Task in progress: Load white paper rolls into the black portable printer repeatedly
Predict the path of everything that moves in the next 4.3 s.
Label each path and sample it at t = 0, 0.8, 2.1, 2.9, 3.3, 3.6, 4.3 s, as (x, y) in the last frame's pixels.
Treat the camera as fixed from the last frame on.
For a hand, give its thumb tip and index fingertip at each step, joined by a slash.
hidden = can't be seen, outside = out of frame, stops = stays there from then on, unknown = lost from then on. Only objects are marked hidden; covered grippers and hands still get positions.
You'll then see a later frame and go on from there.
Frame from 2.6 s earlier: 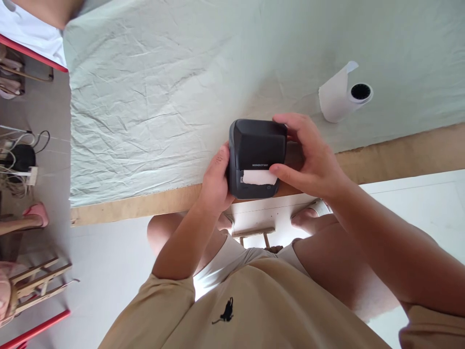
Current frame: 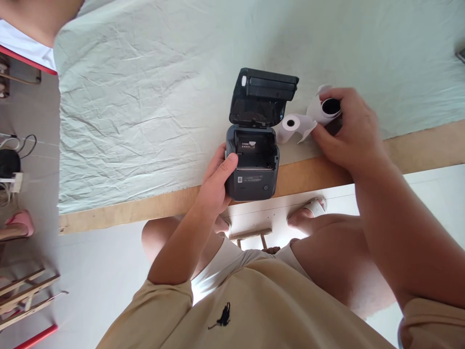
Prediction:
black portable printer: (254, 150) (254, 150) (256, 150) (253, 163) (254, 159) stops
white paper roll with wide black core: (326, 110) (336, 108) (255, 161) (255, 180) stops
left hand: (239, 143)/(244, 148) (238, 144)/(244, 148) (259, 180)/(240, 140) (249, 159)/(241, 144) (246, 152)/(245, 147) (250, 154)/(248, 148) (247, 151)/(254, 149)
right hand: (313, 129)/(315, 98) (322, 127)/(324, 88) (288, 138)/(289, 112) (260, 167)/(294, 171) (257, 156)/(289, 166) (256, 157)/(288, 169) (258, 149)/(284, 179)

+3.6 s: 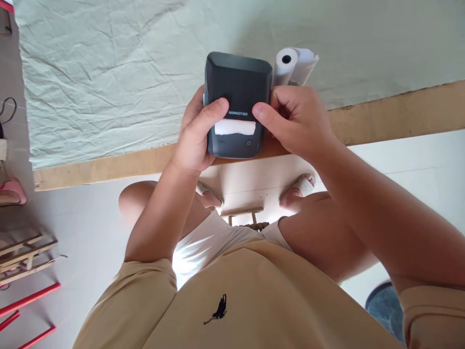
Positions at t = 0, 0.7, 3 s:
black portable printer: (237, 105) (240, 105) (245, 99)
white paper roll with wide black core: (235, 127) (235, 127) (370, 49)
left hand: (225, 84)/(231, 94) (220, 76)/(238, 95) (224, 88)/(237, 95)
right hand: (242, 110)/(277, 126) (244, 100)/(271, 137) (332, 67)/(334, 61)

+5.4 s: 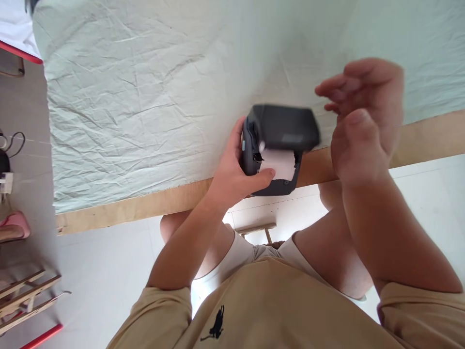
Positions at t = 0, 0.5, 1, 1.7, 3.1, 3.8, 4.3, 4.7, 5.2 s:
black portable printer: (276, 147) (272, 151) (269, 149) (275, 145) (271, 135) (269, 136) (270, 135) (270, 135) (271, 140)
white paper roll with narrow core: (278, 162) (276, 170) (276, 170) (276, 170) (369, 90) (313, 118) stops
white paper roll with wide black core: hidden (376, 87) (376, 87) (376, 87) (376, 87) (376, 87) (376, 87) (359, 100) (290, 130)
left hand: (280, 165)/(247, 117) (272, 145)/(262, 129) (236, 122)/(255, 134) (248, 121)/(265, 139) (258, 129)/(264, 139) (251, 131)/(261, 137) (249, 131)/(262, 137) (249, 130)/(261, 138) (253, 131)/(260, 140)
right hand: (352, 125)/(338, 69) (278, 154)/(278, 113) (286, 153)/(287, 112) (344, 81)/(351, 95) (325, 118)/(340, 88) (294, 135)/(303, 97) (357, 93)/(400, 52) (331, 119)/(340, 83) (285, 133)/(270, 132)

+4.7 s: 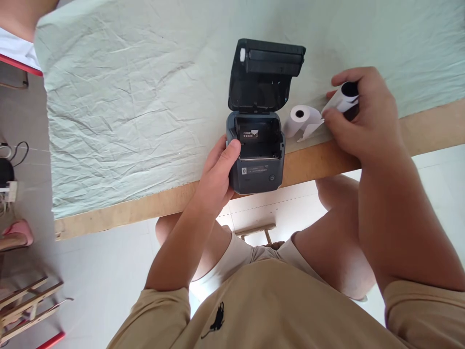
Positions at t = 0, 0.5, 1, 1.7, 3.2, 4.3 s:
black portable printer: (257, 136) (257, 141) (256, 139) (257, 151) (259, 138) (258, 138)
white paper roll with wide black core: (342, 99) (264, 130) (253, 145) (261, 170) (255, 141) hidden
left hand: (235, 132)/(250, 139) (239, 132)/(247, 141) (239, 132)/(250, 143) (266, 161)/(246, 134) (240, 132)/(253, 138) (237, 131)/(251, 139)
right hand: (321, 118)/(326, 83) (270, 133)/(254, 132) (272, 137)/(258, 150) unknown

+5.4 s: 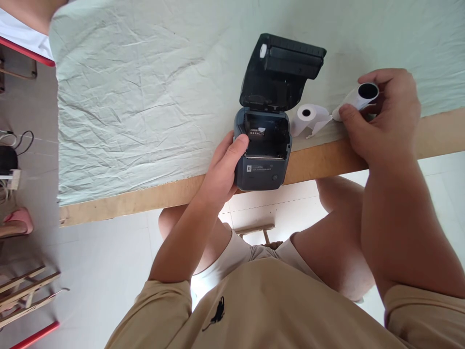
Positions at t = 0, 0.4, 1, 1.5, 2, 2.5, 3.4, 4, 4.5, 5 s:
black portable printer: (264, 134) (264, 133) (264, 133) (265, 135) (265, 134) (265, 147) (264, 149) (263, 146) (267, 136) (264, 132)
white paper roll with narrow core: (304, 118) (304, 118) (323, 107) (272, 134) (266, 147) (266, 167) (266, 167) (266, 167) (267, 143) (396, 83)
left hand: (244, 126)/(255, 138) (242, 126)/(254, 139) (241, 127)/(254, 138) (248, 127)/(254, 140) (268, 163)/(250, 119) (264, 161)/(250, 124) (227, 122)/(254, 129) (225, 116)/(253, 131) (244, 127)/(261, 133) (237, 125)/(254, 136)
right hand: (337, 115)/(349, 84) (347, 114)/(369, 73) (302, 121)/(325, 85) (281, 131)/(269, 138) (295, 139)/(303, 99) (274, 150)/(271, 111) (291, 132)/(269, 114) (272, 151)/(283, 117) (274, 130)/(276, 131) (344, 94)/(328, 82)

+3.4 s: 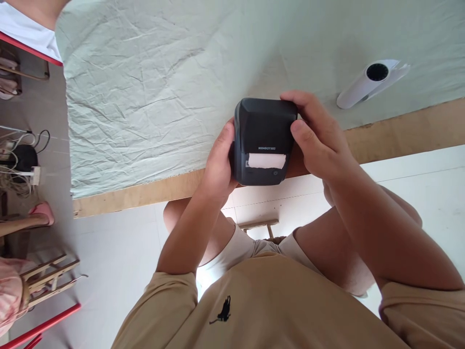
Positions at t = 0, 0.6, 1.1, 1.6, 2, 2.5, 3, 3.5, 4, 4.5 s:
black portable printer: (264, 141) (264, 137) (267, 127) (265, 122) (265, 122) (265, 122) (265, 122) (264, 128) stops
white paper roll with narrow core: (267, 161) (267, 161) (268, 134) (409, 60) (314, 109) (308, 111) stops
white paper roll with wide black core: (364, 84) (364, 84) (364, 84) (364, 84) (364, 84) (364, 84) (357, 91) (353, 94) (389, 69) (264, 128)
left hand: (226, 113)/(255, 121) (223, 107)/(254, 123) (243, 118)/(262, 124) (236, 115)/(255, 127) (226, 112)/(256, 121) (234, 117)/(254, 124) (238, 118)/(254, 124) (239, 120)/(253, 127) (240, 119)/(254, 128) (244, 120)/(258, 124)
right hand: (291, 122)/(270, 104) (272, 143)/(284, 107) (275, 120)/(277, 121) (350, 77)/(334, 65) (289, 127)/(299, 100) (356, 98)/(383, 48) (338, 115)/(345, 72) (334, 118)/(345, 69) (335, 111)/(375, 46) (285, 121)/(271, 133)

